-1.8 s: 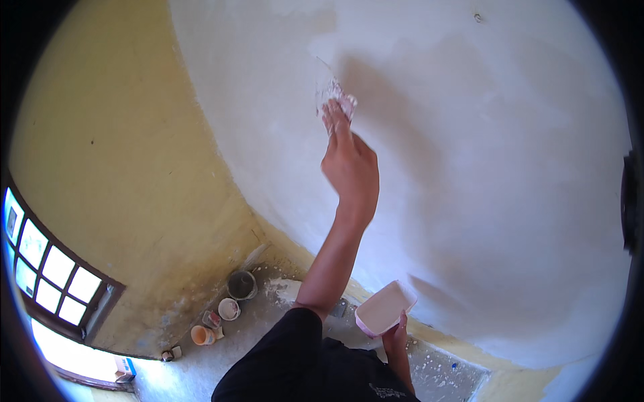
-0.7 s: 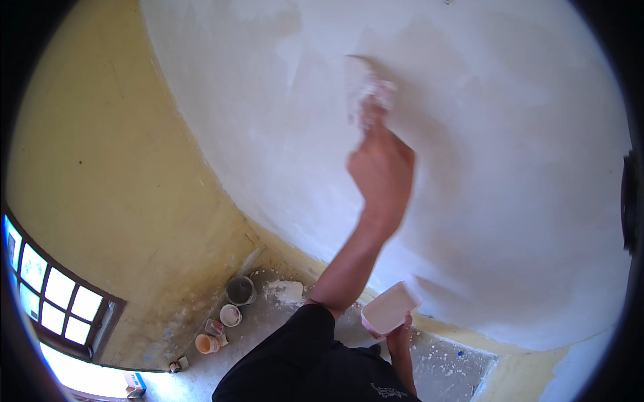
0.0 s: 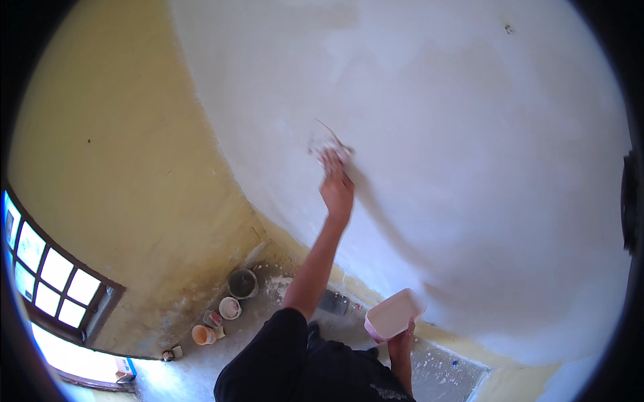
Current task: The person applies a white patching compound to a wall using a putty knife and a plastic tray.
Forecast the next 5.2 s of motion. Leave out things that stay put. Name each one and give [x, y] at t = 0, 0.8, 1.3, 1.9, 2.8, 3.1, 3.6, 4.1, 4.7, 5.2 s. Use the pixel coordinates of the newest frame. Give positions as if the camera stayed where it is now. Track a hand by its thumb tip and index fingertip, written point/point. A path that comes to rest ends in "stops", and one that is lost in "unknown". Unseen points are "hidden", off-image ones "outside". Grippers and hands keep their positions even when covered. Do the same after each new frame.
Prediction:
red putty knife: [329, 144] [298, 122] [469, 146] [468, 197] [491, 195] [469, 132] [329, 135] [528, 196] [399, 300] [373, 289]
pink plastic tray: [391, 315] [386, 312] [397, 315] [405, 319] [413, 321] [410, 321] [411, 320] [412, 325] [405, 307] [382, 300]
left hand: [340, 171]/[332, 150] [310, 142]/[304, 128] [453, 193]/[459, 162] [439, 225]/[450, 199] [460, 220]/[483, 187] [467, 188]/[476, 158] [352, 154]/[340, 134] [507, 241]/[531, 212] [402, 314]/[400, 309] [365, 293]/[365, 289]
right hand: [414, 317]/[404, 307] [408, 317]/[398, 307] [418, 320]/[408, 310] [426, 320]/[414, 311] [432, 324]/[422, 315] [430, 324]/[420, 315] [431, 324]/[421, 315] [432, 326]/[423, 316] [414, 313]/[402, 306] [391, 301]/[381, 293]

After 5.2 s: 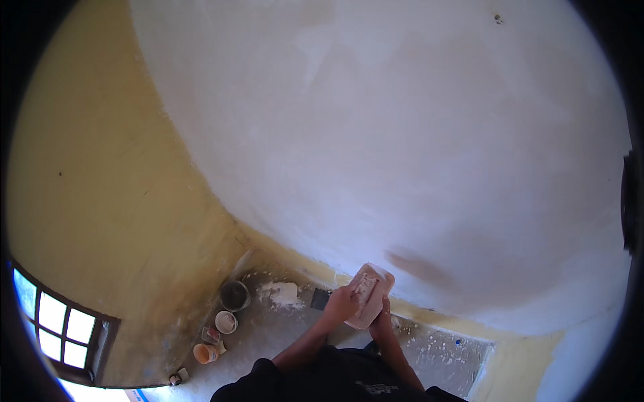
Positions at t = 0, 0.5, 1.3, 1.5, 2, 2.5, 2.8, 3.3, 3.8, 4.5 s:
red putty knife: [363, 287] [333, 273] [260, 96] [323, 124] [224, 128] [339, 116] [339, 126] [369, 146] [245, 81] [351, 180]
pink plastic tray: [374, 296] [364, 287] [361, 296] [364, 296] [365, 296] [368, 301] stops
left hand: [356, 293]/[356, 289] [321, 277]/[327, 268] [275, 127]/[263, 107] [326, 158]/[323, 132] [234, 140]/[233, 134] [347, 161]/[338, 129] [332, 169]/[328, 134] [367, 180]/[368, 154] [258, 108]/[245, 89] [345, 212]/[343, 186]

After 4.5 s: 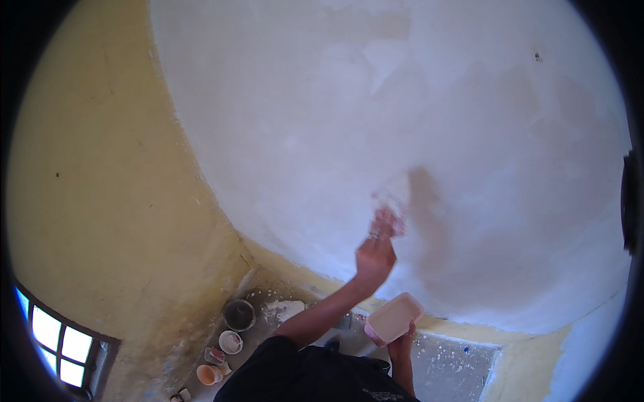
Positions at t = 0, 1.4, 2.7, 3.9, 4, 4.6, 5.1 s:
red putty knife: [392, 201] [345, 161] [275, 165] [305, 214] [270, 177] [393, 215] [331, 154]
left hand: [384, 234]/[386, 208] [348, 197]/[350, 174] [289, 182]/[283, 168] [310, 223]/[307, 210] [281, 191]/[275, 178] [377, 245]/[389, 222] [340, 190]/[341, 165]

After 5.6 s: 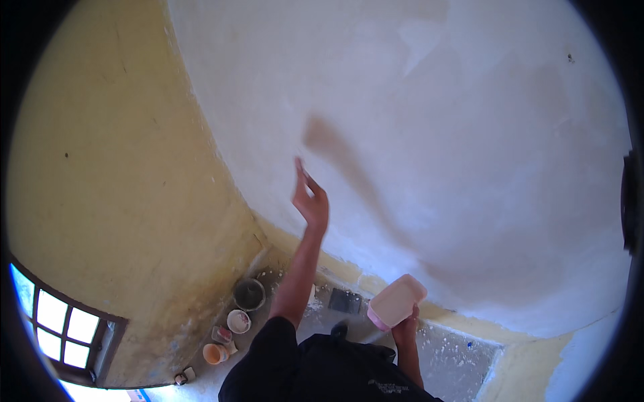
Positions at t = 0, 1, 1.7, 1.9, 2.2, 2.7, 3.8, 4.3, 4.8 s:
red putty knife: [300, 166] [385, 282] [380, 280] [379, 280] [377, 278] [373, 281] [352, 158] [300, 189] [386, 158]
pink plastic tray: [396, 301] [394, 298] [384, 297] [382, 297] stops
left hand: [306, 177]/[298, 159] [374, 286]/[381, 269] [375, 295]/[381, 283] [372, 292]/[376, 282] [373, 291]/[373, 285] [366, 287]/[368, 278] [364, 193]/[358, 167] [303, 197]/[305, 193] [386, 197]/[386, 169]
right hand: [417, 304]/[405, 294] [411, 301]/[401, 293] [392, 298]/[384, 293] [393, 298]/[382, 291] [391, 299]/[380, 292] [385, 303]/[393, 293] [403, 301]/[393, 292] stops

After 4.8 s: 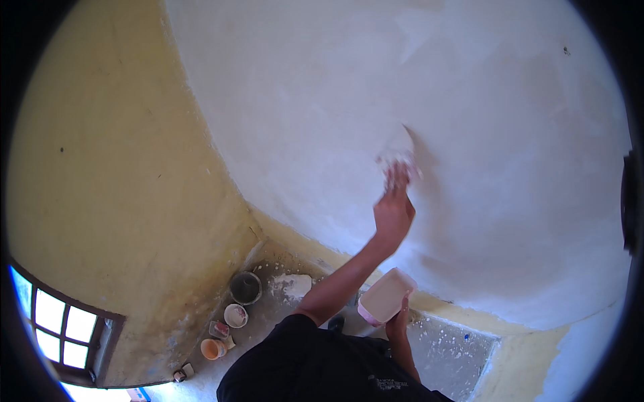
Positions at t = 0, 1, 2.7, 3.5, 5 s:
red putty knife: [399, 152] [313, 209] [315, 207] [329, 97] [286, 77]
pink plastic tray: [385, 296] [396, 299] [395, 301] [407, 304] [399, 306]
left hand: [397, 192]/[399, 164] [317, 215]/[319, 216] [307, 215]/[308, 213] [347, 123]/[330, 105] [294, 110]/[285, 88]
right hand: [409, 295]/[398, 288] [420, 300]/[408, 291] [417, 302]/[406, 293] [427, 304]/[415, 294] [420, 307]/[410, 296]

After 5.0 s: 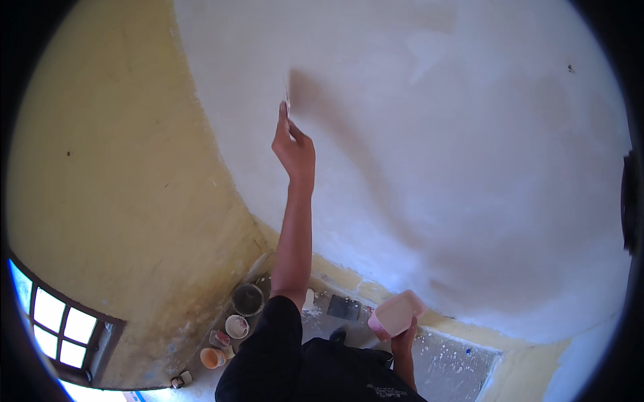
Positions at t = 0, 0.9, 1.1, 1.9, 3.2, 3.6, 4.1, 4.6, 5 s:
red putty knife: [287, 97] [350, 239] [310, 208] [312, 207] [386, 307] [376, 326] [376, 313] [386, 308] [393, 297]
pink plastic tray: [395, 315] [400, 321] [398, 326] [397, 330] [383, 314] [379, 314] [383, 318] [377, 318] [376, 319]
left hand: [294, 127]/[286, 107] [348, 250]/[351, 233] [324, 217]/[315, 203] [321, 216]/[322, 209] [378, 321]/[383, 312] [372, 330]/[372, 324] [372, 310]/[376, 302] [376, 311]/[383, 310] [384, 294]/[380, 289]
right hand: [416, 315]/[407, 305] [420, 323]/[411, 313] [420, 328]/[410, 317] [420, 331]/[410, 321] [399, 319]/[396, 311] [393, 322]/[393, 313] [398, 320]/[396, 311] stops

